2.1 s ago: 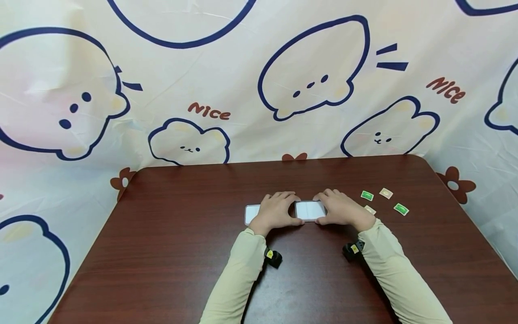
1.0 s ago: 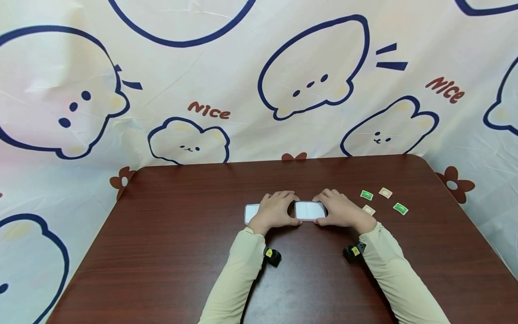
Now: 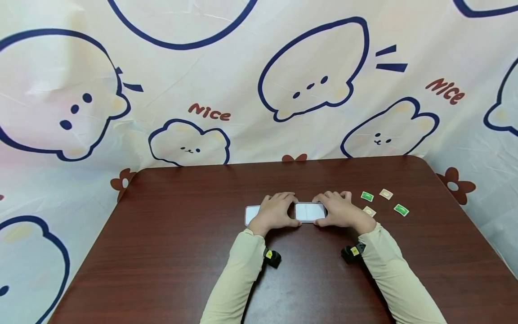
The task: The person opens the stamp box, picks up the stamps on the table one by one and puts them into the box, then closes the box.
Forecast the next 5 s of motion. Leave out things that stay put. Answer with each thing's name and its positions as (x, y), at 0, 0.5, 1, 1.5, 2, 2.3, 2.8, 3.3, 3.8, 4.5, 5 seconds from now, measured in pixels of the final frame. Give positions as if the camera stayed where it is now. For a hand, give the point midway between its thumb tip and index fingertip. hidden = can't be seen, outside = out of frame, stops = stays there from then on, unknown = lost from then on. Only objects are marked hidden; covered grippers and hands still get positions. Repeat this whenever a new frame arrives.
clear plastic box lid: (311, 212) (311, 212) (313, 212) (316, 216) (321, 227) (324, 238) (326, 253) (323, 261) stops
right hand: (309, 213) (310, 213) (312, 211) (316, 216) (321, 228) (324, 239) (325, 253) (323, 261) (319, 261) stops

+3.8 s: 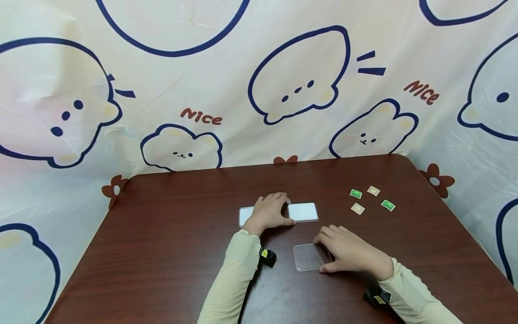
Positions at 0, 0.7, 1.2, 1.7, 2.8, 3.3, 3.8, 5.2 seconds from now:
right hand: (312, 257) (312, 257) (311, 257) (312, 250) (285, 225) (275, 221) (269, 217) (258, 217)

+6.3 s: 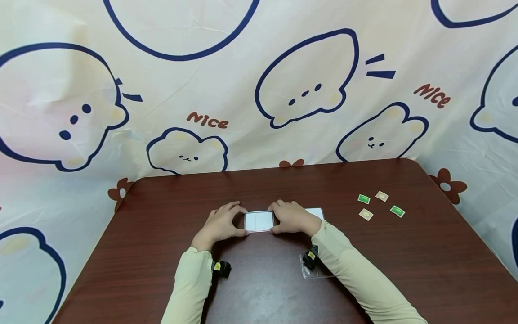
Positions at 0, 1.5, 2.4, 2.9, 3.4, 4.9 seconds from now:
clear plastic box lid: (259, 221) (260, 224) (264, 251) (263, 260) stops
right hand: (264, 221) (266, 223) (270, 249) (269, 258) (269, 263) (303, 233)

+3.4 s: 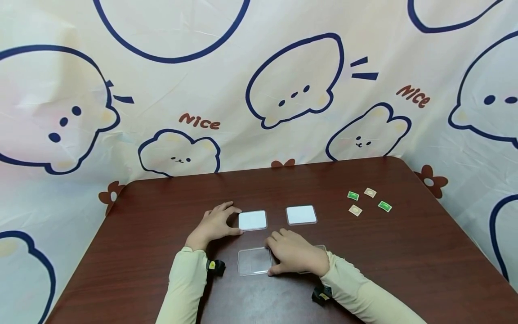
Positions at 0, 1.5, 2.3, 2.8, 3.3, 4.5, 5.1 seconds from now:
right hand: (263, 260) (295, 229) (345, 207) (351, 211) (351, 209) (347, 212) (347, 212)

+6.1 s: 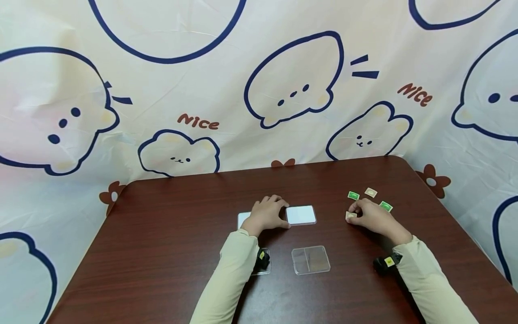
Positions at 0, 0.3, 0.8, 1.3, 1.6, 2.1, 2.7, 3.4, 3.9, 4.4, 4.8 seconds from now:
beige postage stamp: (350, 215) (351, 217) (351, 216) (351, 217) (351, 215) (341, 213) (313, 210) (297, 215) stops
right hand: (343, 217) (344, 217) (345, 215) (343, 216) (342, 214) (333, 215) (307, 213) (289, 216) (288, 214) (287, 214) (294, 209)

